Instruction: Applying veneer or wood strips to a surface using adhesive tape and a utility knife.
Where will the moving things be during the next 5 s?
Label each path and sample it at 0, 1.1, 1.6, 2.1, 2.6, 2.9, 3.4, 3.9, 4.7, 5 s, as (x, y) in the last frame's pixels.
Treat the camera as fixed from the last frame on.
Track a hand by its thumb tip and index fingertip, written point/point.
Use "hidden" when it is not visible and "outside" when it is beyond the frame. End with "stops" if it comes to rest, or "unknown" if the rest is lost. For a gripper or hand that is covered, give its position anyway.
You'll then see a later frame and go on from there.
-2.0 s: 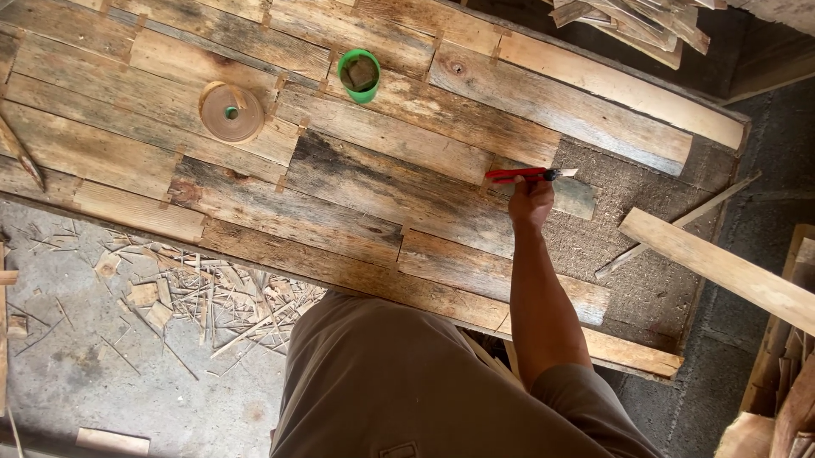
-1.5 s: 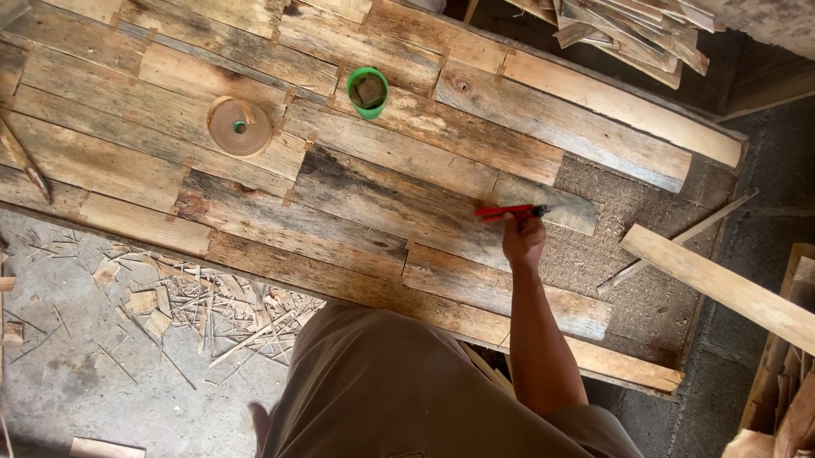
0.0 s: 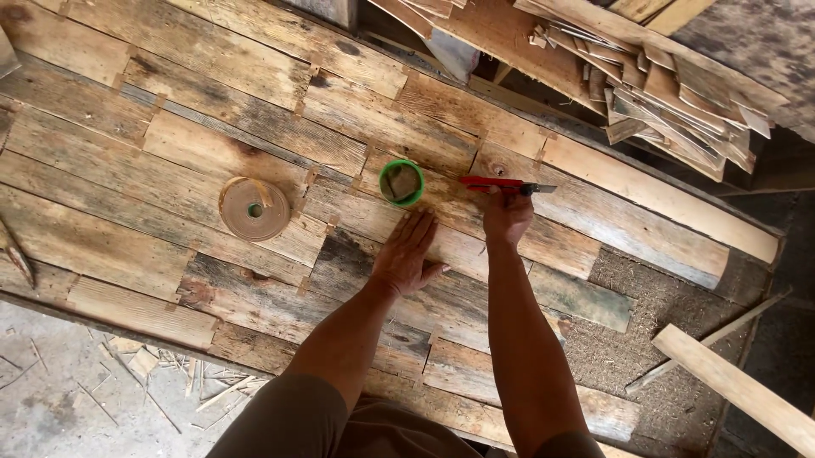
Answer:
red utility knife: (507, 186) (505, 176) (503, 173) (500, 167) (519, 174) (528, 156) (528, 130) (522, 133) stops
right hand: (492, 186)/(499, 187) (492, 179)/(502, 178) (493, 177)/(500, 174) (489, 176)/(497, 172) (504, 175)/(510, 174) (516, 157)/(522, 158) (517, 131)/(525, 129) (514, 135)/(521, 133) stops

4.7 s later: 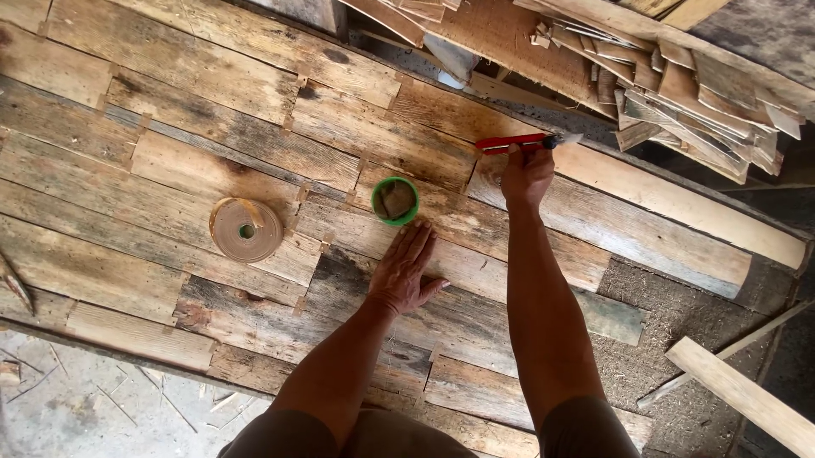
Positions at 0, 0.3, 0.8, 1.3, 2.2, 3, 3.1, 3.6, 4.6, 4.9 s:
red utility knife: (526, 141) (524, 141) (520, 145) (601, 171) (575, 170) (585, 152) (582, 150) (574, 155) (471, 383) (482, 428)
right hand: (510, 147)/(518, 144) (511, 147)/(520, 147) (508, 152)/(515, 154) (584, 171)/(598, 168) (563, 175)/(573, 172) (569, 146)/(573, 150) (571, 146)/(574, 147) (562, 148)/(564, 152) (467, 386)/(453, 382) (476, 432)/(466, 420)

